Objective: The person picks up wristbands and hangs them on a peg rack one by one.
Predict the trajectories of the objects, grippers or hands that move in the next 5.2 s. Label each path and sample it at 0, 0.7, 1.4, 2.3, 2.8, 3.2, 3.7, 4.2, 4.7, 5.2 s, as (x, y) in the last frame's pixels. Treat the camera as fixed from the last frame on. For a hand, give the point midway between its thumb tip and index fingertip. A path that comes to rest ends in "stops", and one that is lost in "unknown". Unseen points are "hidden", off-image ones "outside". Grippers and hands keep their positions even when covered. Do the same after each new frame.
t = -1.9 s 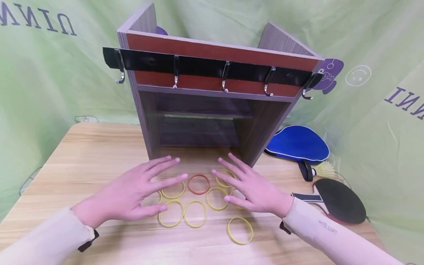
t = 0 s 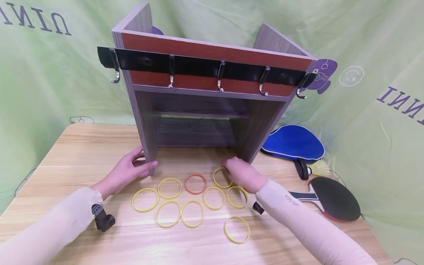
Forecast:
yellow wristband: (223, 177) (221, 179) (186, 159) (117, 100) (118, 96) stops
right hand: (224, 173) (223, 173) (198, 158) (136, 111) (135, 112) (134, 117) (152, 142) (184, 190) (192, 199) (191, 203)

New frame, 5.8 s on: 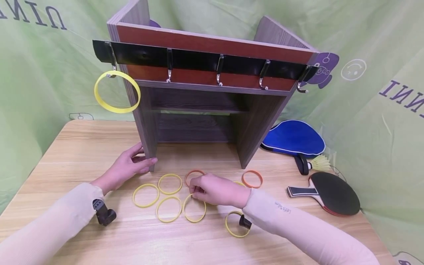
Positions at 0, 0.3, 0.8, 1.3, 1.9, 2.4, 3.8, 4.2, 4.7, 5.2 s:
yellow wristband: (195, 208) (195, 209) (175, 175) (169, 119) (166, 95) (168, 97) stops
right hand: (194, 198) (197, 198) (188, 169) (186, 126) (182, 108) (180, 115) (202, 176) (203, 175) stops

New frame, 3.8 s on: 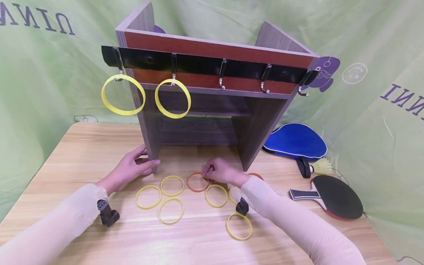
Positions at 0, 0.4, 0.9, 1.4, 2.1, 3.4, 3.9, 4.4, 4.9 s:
orange wristband: (197, 182) (197, 182) (197, 182) (197, 177) (203, 144) (217, 102) stops
right hand: (204, 178) (205, 177) (205, 176) (207, 175) (217, 146) (227, 118) (213, 156) (215, 185) (214, 188)

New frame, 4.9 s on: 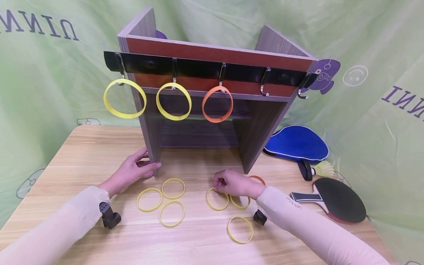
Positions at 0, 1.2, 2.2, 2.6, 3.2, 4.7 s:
yellow wristband: (217, 199) (213, 188) (228, 151) (247, 125) (261, 103) (257, 106)
right hand: (215, 190) (221, 183) (240, 156) (258, 134) (268, 115) (232, 196)

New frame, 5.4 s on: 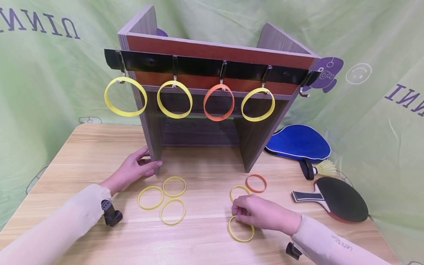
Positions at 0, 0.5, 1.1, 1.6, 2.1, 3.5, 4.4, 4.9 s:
yellow wristband: (241, 228) (241, 233) (233, 228) (235, 199) (256, 160) (295, 105) stops
right hand: (235, 220) (237, 223) (239, 218) (244, 193) (267, 157) (306, 114) (263, 150) (235, 184)

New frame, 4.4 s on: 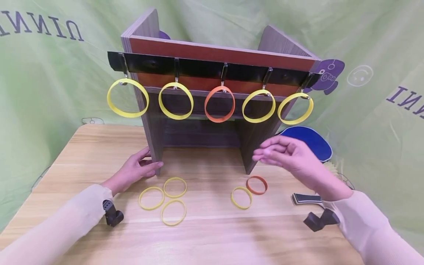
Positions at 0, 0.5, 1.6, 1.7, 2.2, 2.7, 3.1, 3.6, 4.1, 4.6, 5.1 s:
yellow wristband: (241, 198) (241, 198) (234, 201) (232, 200) (207, 195) (176, 170) (138, 128) (123, 93) (125, 98) stops
right hand: (263, 151) (235, 185) (232, 191) (231, 190) (214, 188) (189, 164) (159, 132) (140, 108) (142, 116) (146, 131) (171, 177)

